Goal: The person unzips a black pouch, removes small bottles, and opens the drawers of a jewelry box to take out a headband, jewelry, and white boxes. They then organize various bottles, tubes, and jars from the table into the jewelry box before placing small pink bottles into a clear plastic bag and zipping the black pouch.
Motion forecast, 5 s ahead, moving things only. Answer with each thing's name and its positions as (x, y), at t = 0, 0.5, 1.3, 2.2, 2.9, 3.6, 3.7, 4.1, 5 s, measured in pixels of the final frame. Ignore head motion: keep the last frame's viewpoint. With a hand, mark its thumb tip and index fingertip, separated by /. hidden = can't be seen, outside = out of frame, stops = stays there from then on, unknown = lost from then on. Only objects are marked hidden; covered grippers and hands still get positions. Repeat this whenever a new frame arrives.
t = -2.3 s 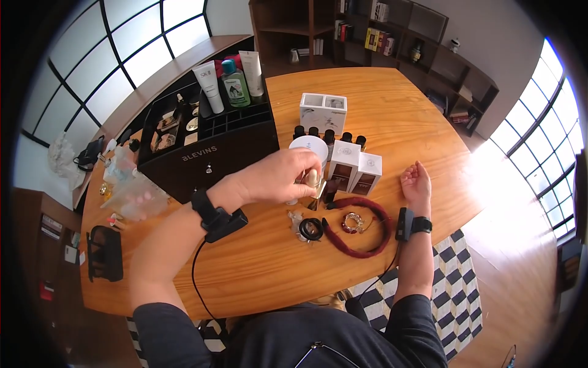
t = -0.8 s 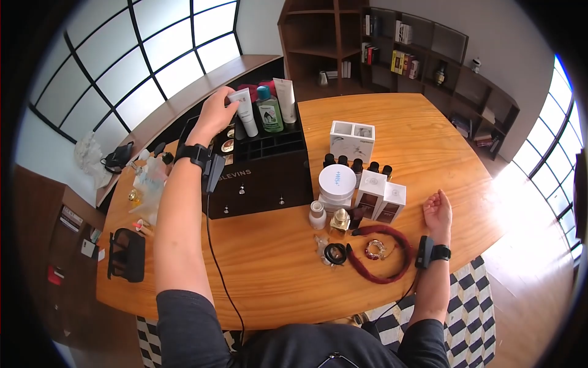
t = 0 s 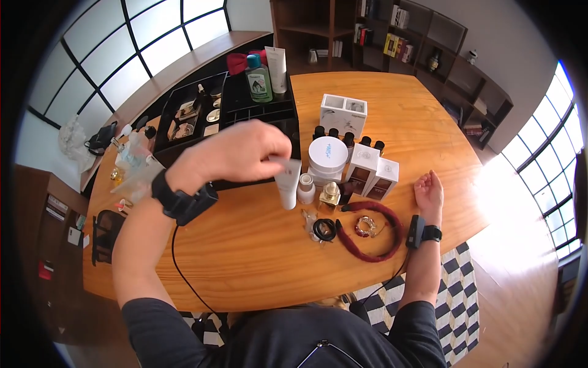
white SK-II tube: (288, 183) (294, 197) (293, 192) stops
cream-white cosmetic tube: (277, 70) (277, 70) (277, 70) (277, 59) (328, 186) (311, 220) (311, 220) (311, 212) (311, 207)
left hand: (276, 165)/(273, 160) (286, 184)/(282, 182) (251, 57)/(257, 42) (263, 35)/(266, 35) (310, 152)/(319, 149) (303, 205)/(303, 207) (304, 204)/(304, 206) (302, 197)/(302, 196) (250, 71)/(257, 53)

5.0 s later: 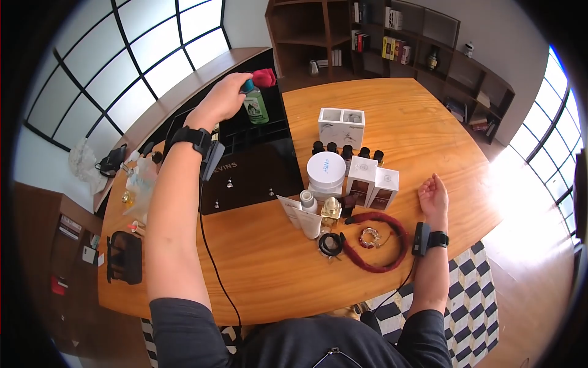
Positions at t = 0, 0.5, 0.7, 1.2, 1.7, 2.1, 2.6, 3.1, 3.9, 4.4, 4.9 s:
green bottle with teal cap: (254, 103) (244, 106) (232, 98) (247, 134) (253, 137) (260, 203) (304, 256) (321, 262) (325, 262) (286, 250) (272, 207)
left hand: (243, 94)/(249, 75) (231, 94)/(232, 81) (221, 83)/(219, 74) (238, 112)/(232, 97) (239, 127)/(244, 109) (248, 201)/(255, 178) (293, 262)/(294, 250) (313, 260)/(311, 254) (314, 268)/(314, 255) (275, 252)/(277, 238) (265, 206)/(266, 195)

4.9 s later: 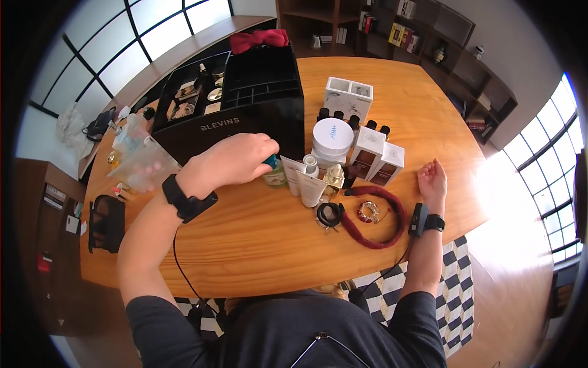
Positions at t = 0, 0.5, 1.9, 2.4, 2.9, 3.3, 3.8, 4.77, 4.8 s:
green bottle with teal cap: (273, 170) (279, 165) (280, 158) stops
square gold compact: (187, 91) (187, 91) (187, 91) (186, 88) (182, 64) (251, 195) (270, 202) (253, 191) (253, 191)
left hand: (266, 168)/(269, 155) (275, 158)/(281, 145) (178, 90)/(183, 84) (179, 102)/(183, 93) (173, 80)/(177, 58) (229, 199)/(247, 180) (263, 211)/(275, 189) (178, 126)/(192, 99) (179, 125)/(193, 96)

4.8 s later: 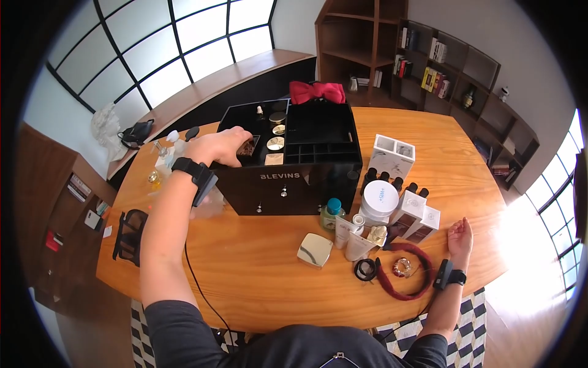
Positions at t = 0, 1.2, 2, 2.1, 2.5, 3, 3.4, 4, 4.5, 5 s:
black compact with floral pattern: (246, 147) (344, 303) (336, 283) (338, 282) (338, 272) stops
small jar with shiny gold lid: (276, 144) (276, 144) (276, 144) (276, 144) (276, 144) (276, 144) (276, 144) (250, 153) (242, 140) (320, 276)
left hand: (234, 166)/(250, 138) (325, 306)/(354, 291) (320, 286)/(345, 270) (324, 286)/(346, 271) (325, 283)/(330, 275) (322, 271)/(327, 264) (264, 155)/(275, 149) (242, 156)/(248, 144) (243, 150)/(245, 134) (309, 280)/(321, 266)

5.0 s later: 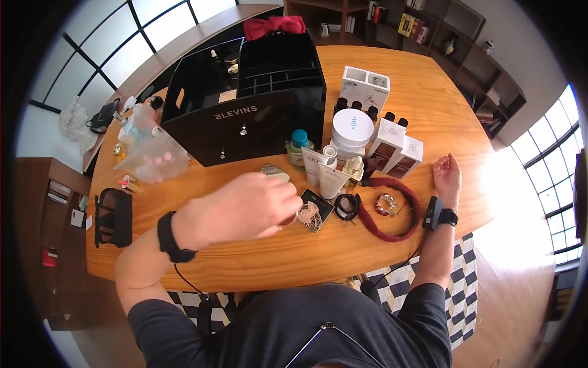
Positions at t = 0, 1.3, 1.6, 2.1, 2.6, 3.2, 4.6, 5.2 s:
small jar with shiny gold lid: (290, 217) (309, 209) stops
brown jar with gold lid: hidden hidden hidden (222, 64) (223, 72) (219, 89) (266, 176) (266, 176)
left hand: (278, 223)/(288, 205) (216, 68)/(226, 52) (218, 68)/(234, 62) (208, 72)/(218, 61) (219, 87)/(226, 74) (203, 105)/(228, 75) (241, 156)/(258, 135) (230, 98)/(236, 83)

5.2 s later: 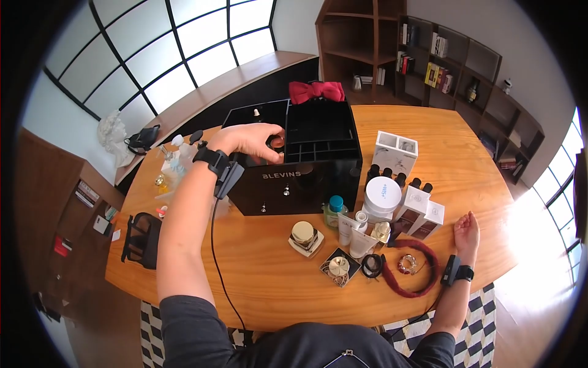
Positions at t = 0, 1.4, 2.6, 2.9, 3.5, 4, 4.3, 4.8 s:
small jar with shiny gold lid: (277, 142) hidden (305, 275) stops
bottle with square gold cap: (275, 158) (275, 158) (275, 158) (272, 157) (272, 143) (249, 139) (282, 247) (351, 294)
left hand: (277, 161)/(282, 145) (283, 259)/(299, 246) (224, 218)/(219, 193) (237, 186)/(225, 167) (240, 182)/(226, 167) stops
right hand: (472, 214)/(469, 212) (473, 214)/(471, 213) (272, 152)/(264, 141) (272, 162)/(270, 150) (281, 151)/(266, 139) (255, 148)/(249, 133) (282, 254)/(273, 237) (355, 305)/(355, 290)

